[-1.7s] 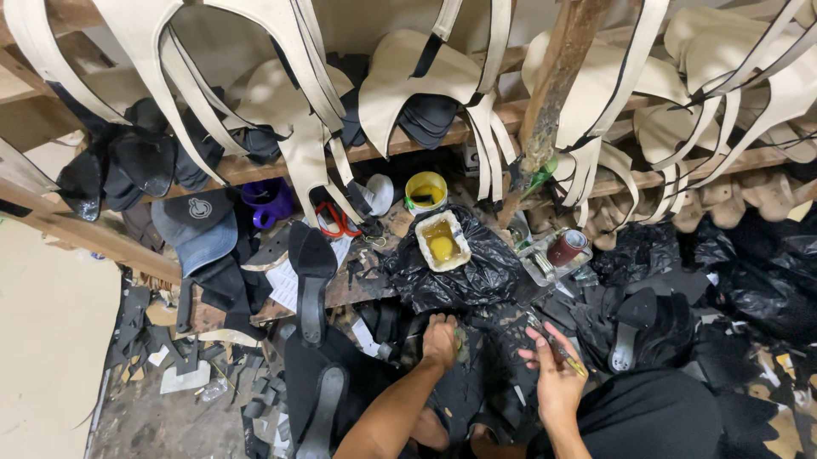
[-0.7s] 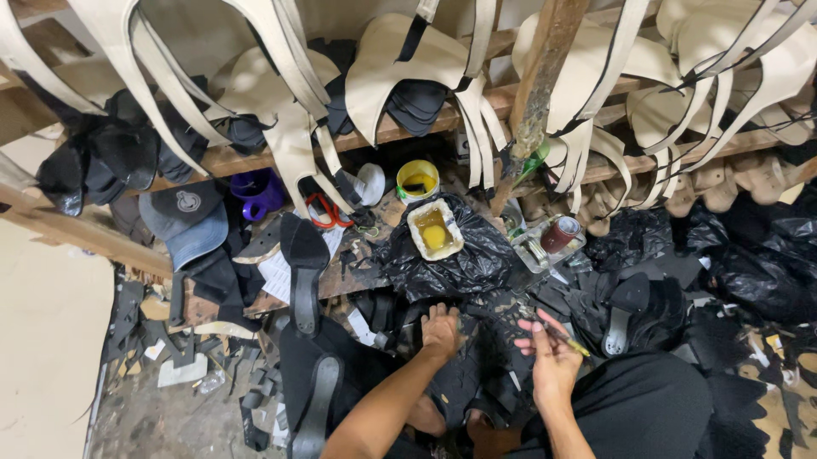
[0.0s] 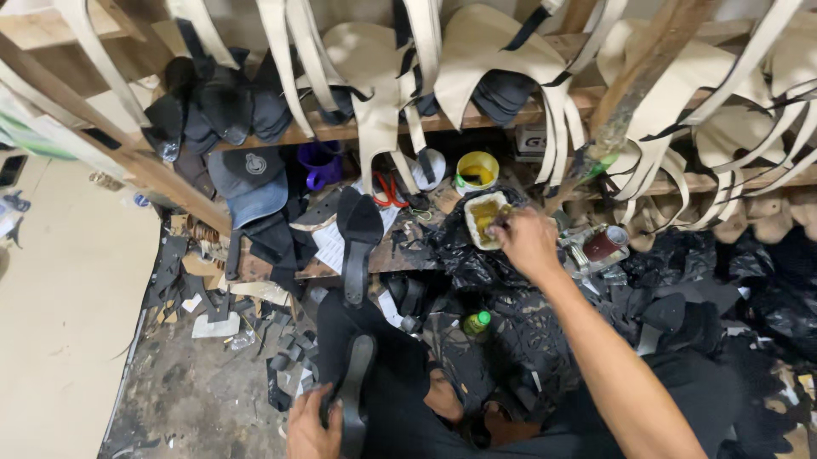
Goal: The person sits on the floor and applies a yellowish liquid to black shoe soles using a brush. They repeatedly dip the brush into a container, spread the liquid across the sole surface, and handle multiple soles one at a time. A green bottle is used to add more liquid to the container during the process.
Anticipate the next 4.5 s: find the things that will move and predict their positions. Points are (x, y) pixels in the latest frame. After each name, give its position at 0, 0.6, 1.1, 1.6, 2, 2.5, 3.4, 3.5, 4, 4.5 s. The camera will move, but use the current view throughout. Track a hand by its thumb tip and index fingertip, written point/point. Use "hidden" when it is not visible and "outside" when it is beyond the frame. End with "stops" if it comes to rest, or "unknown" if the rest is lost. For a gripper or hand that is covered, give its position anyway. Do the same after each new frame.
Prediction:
yellow-tipped glue brush: (513, 214) (498, 201) (494, 197) (505, 213) (507, 206) (508, 222) (603, 190) (609, 194) (563, 220) (497, 308)
black shoe sole: (354, 393) (362, 391) (392, 387) (420, 323) (420, 345) (415, 348) (420, 326) (428, 319) (436, 307) (444, 301)
left hand: (339, 403)/(329, 383) (362, 400)/(346, 376) (383, 411)/(385, 375) (383, 333)/(413, 284) (389, 344)/(413, 304) (380, 341)/(404, 308) (387, 311)/(415, 284) (394, 303)/(422, 273) (402, 286)/(433, 261) (420, 276)/(436, 245)
right hand: (493, 225)/(512, 225) (489, 212)/(506, 213) (488, 212)/(499, 210) (494, 220)/(509, 224) (492, 215)/(508, 215) (493, 230)/(495, 228) (579, 195)/(571, 188) (586, 201)/(578, 190) (533, 221)/(531, 215) (477, 304)/(472, 288)

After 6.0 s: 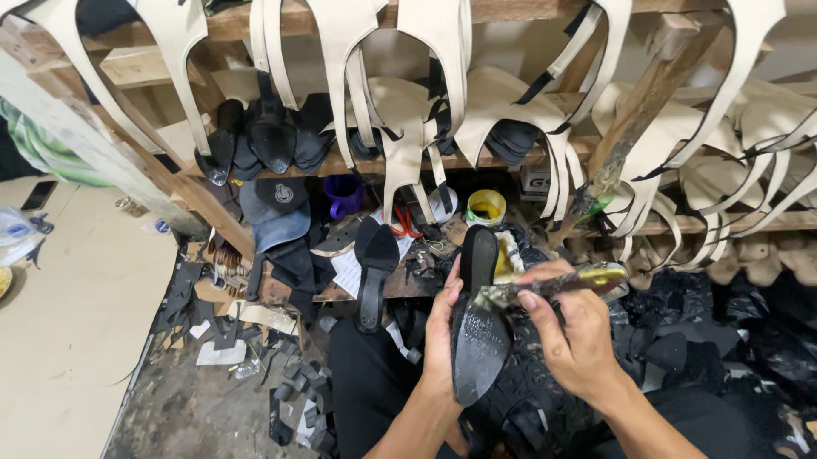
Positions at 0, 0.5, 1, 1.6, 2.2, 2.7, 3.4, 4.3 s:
yellow-tipped glue brush: (551, 286) (548, 287) (510, 366) (519, 338) (528, 351) (574, 257) (526, 346) (567, 302)
black shoe sole: (479, 316) (483, 321) (466, 312) (472, 313) (460, 307) (482, 320) (445, 311) (488, 368)
left hand: (457, 282)/(471, 248) (461, 286)/(475, 251) (445, 278)/(462, 253) (452, 278)/(471, 266) (437, 266)/(472, 276) (455, 295)/(489, 293) (408, 288)/(442, 258) (467, 354)/(474, 309)
right hand: (524, 299)/(518, 287) (520, 297)/(516, 286) (491, 364)/(492, 346) (489, 343)/(486, 326) (495, 351)/(491, 335) (610, 259)/(567, 250) (538, 348)/(514, 327) (528, 305)/(522, 290)

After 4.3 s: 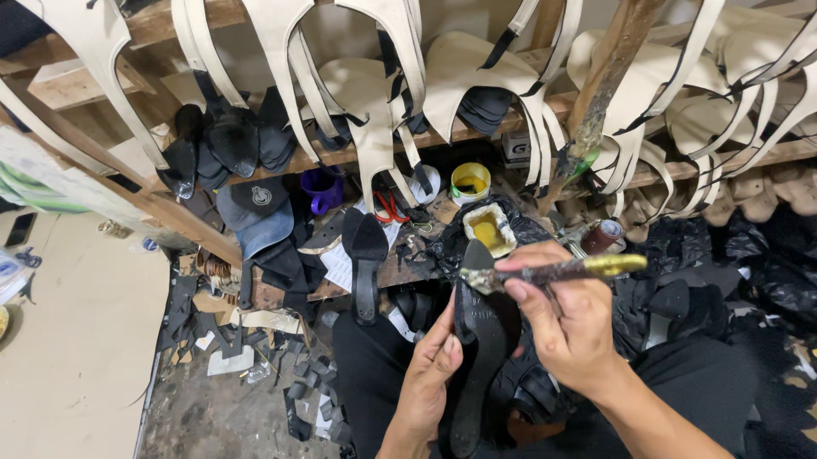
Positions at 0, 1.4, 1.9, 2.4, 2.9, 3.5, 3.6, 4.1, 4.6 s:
yellow-tipped glue brush: (551, 272) (521, 272) (532, 197) (507, 225) (525, 226) (531, 286) (531, 287) (541, 278) (555, 275)
black shoe sole: (483, 347) (464, 346) (416, 334) (415, 337) (424, 334) (453, 331) (455, 331) (456, 334) (462, 329)
left hand: (458, 337)/(463, 288) (438, 324)/(455, 283) (390, 314)/(410, 300) (390, 328)/(411, 312) (400, 327)/(419, 299) (434, 318)/(464, 277) (434, 323)/(463, 282) (438, 325)/(470, 283) (440, 318)/(471, 278)
right hand: (512, 280)/(504, 266) (488, 267)/(486, 253) (512, 207)/(507, 200) (492, 240)/(506, 241) (517, 244)/(527, 239) (493, 288)/(490, 268) (502, 292)/(494, 273) (495, 289)/(494, 272) (506, 285)/(508, 266)

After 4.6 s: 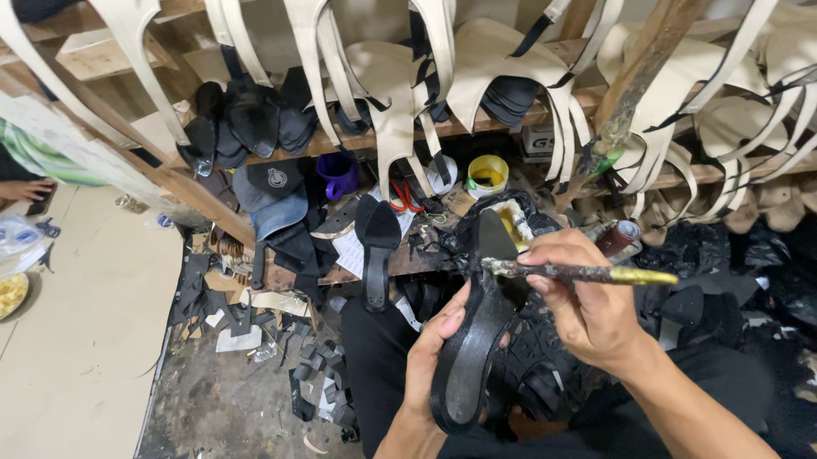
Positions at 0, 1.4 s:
yellow-tipped glue brush: (578, 273) (570, 340)
black shoe sole: (477, 323) (474, 283)
left hand: (456, 310)/(488, 272) (445, 284)/(470, 242)
right hand: (526, 281)/(530, 261) (510, 333)/(510, 313)

